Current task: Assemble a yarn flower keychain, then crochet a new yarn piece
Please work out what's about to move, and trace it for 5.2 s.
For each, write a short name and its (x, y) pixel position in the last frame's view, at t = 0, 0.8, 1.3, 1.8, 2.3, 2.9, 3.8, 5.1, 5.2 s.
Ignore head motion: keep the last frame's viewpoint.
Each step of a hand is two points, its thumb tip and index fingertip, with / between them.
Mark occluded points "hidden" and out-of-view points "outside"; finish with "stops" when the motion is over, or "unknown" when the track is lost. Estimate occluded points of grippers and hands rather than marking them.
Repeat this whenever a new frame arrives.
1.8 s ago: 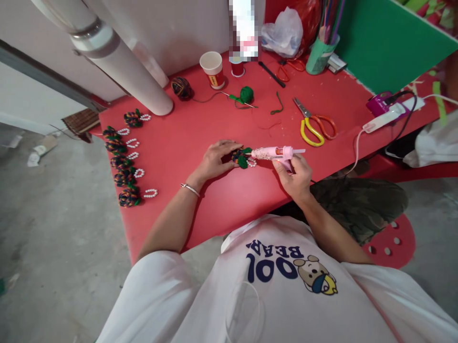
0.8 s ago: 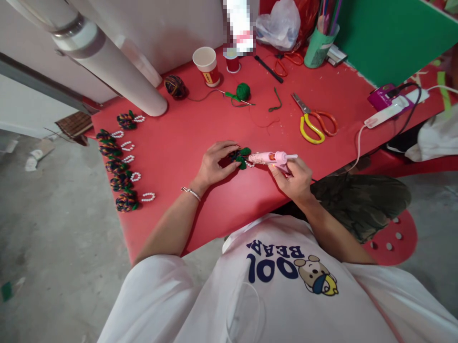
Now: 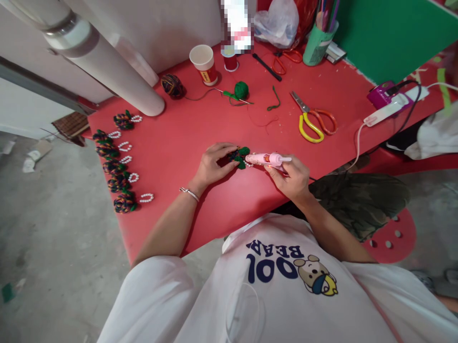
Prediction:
pink hot glue gun: (268, 160) (261, 152) (252, 140) (251, 139) (252, 138) (249, 137) (266, 151) (266, 170) (265, 169)
right hand: (268, 167)/(270, 158) (262, 160)/(265, 150) (254, 149)/(257, 139) (253, 149)/(256, 141) (254, 147)/(257, 139) (252, 144)/(257, 137) (267, 160)/(270, 152) (275, 174)/(267, 165) (273, 172)/(265, 164)

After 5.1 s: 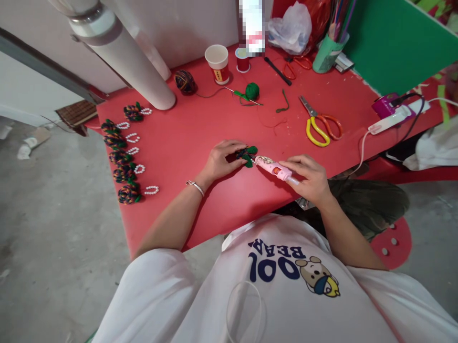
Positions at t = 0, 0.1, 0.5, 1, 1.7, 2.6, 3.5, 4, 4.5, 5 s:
pink hot glue gun: (275, 169) (273, 168) (269, 172) (270, 174) (286, 161) (282, 154) (304, 152) (301, 154) (299, 156) (292, 161)
left hand: (247, 160)/(248, 148) (247, 160)/(248, 148) (247, 160)/(248, 148) (248, 160)/(248, 148) (248, 160)/(248, 148) (246, 160)/(248, 148) (263, 159)/(257, 155) (260, 158)/(257, 154) (259, 156)/(256, 157) (243, 152)/(242, 152)
right hand: (284, 173)/(276, 164) (281, 172)/(274, 163) (279, 174)/(270, 168) (280, 176)/(271, 170) (288, 171)/(288, 159) (283, 163)/(285, 154) (303, 162)/(305, 155) (302, 164)/(303, 154) (299, 166)/(301, 158) (292, 168)/(292, 155)

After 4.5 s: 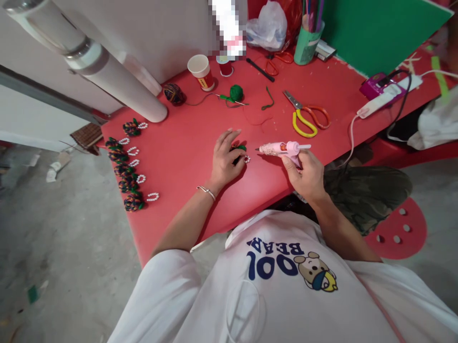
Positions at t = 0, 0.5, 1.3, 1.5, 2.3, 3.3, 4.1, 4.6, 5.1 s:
pink hot glue gun: (283, 150) (276, 155) (255, 162) (253, 165) (254, 165) (255, 170) (255, 169) (255, 167) (257, 166)
left hand: (247, 155)/(245, 156) (231, 152)/(231, 153) (231, 152)/(234, 153) (230, 152)/(233, 153) (231, 152)/(234, 154) (230, 153)/(232, 144) stops
right hand: (283, 159)/(286, 151) (278, 162)/(277, 150) (266, 167)/(256, 157) (264, 168)/(255, 160) (264, 169)/(256, 160) (266, 172)/(258, 166) (264, 172)/(257, 166) (265, 172)/(257, 163) (264, 171)/(259, 160)

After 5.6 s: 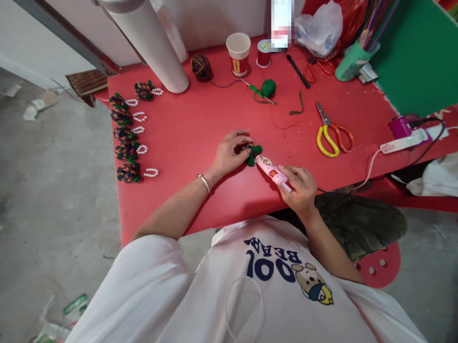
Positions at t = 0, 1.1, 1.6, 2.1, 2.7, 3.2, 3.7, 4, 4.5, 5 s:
pink hot glue gun: (273, 171) (273, 172) (270, 174) (270, 174) (278, 165) (279, 159) stops
right hand: (280, 178)/(277, 167) (280, 178)/(277, 168) (278, 179)/(274, 170) (278, 180)/(274, 171) (278, 174)/(280, 161) (278, 169)/(283, 155) (276, 166)/(292, 148) (282, 168)/(290, 149) stops

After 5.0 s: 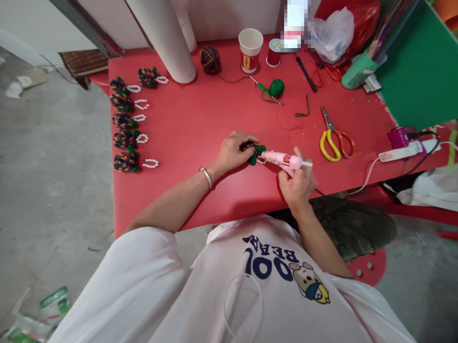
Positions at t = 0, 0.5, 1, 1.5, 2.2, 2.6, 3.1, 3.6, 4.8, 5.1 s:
pink hot glue gun: (286, 161) (287, 161) (285, 162) (286, 162) (286, 163) (283, 161) (282, 162) (284, 164) (295, 168) (314, 161)
right hand: (287, 170)/(293, 151) (287, 169)/(294, 150) (287, 169)/(294, 152) (286, 169)/(293, 152) (285, 169)/(293, 151) (284, 166)/(291, 149) (284, 167)/(290, 150) (285, 168)/(292, 151) (290, 172)/(299, 159) (301, 164)/(309, 159)

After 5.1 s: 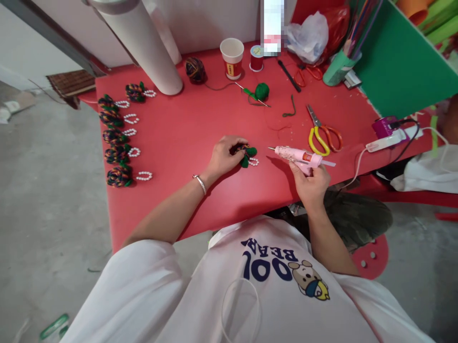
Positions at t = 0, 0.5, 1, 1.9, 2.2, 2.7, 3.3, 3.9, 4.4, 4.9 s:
pink hot glue gun: (302, 158) (297, 153) (299, 151) (299, 151) (299, 151) (297, 155) (275, 158) (264, 153) (259, 152) (259, 152)
left hand: (241, 151)/(248, 145) (241, 150)/(248, 145) (240, 150)/(248, 146) (240, 150)/(248, 147) (239, 149)/(248, 147) (236, 149)/(245, 145) (238, 155)/(244, 152) (237, 156)/(242, 157) stops
right hand: (292, 162)/(299, 156) (307, 163)/(303, 146) (283, 168)/(277, 157) (280, 155)/(276, 148) (321, 139)/(323, 130) (303, 165)/(301, 145) (283, 168)/(281, 162) (268, 161)/(278, 147) (271, 160)/(274, 145) (273, 161)/(274, 145)

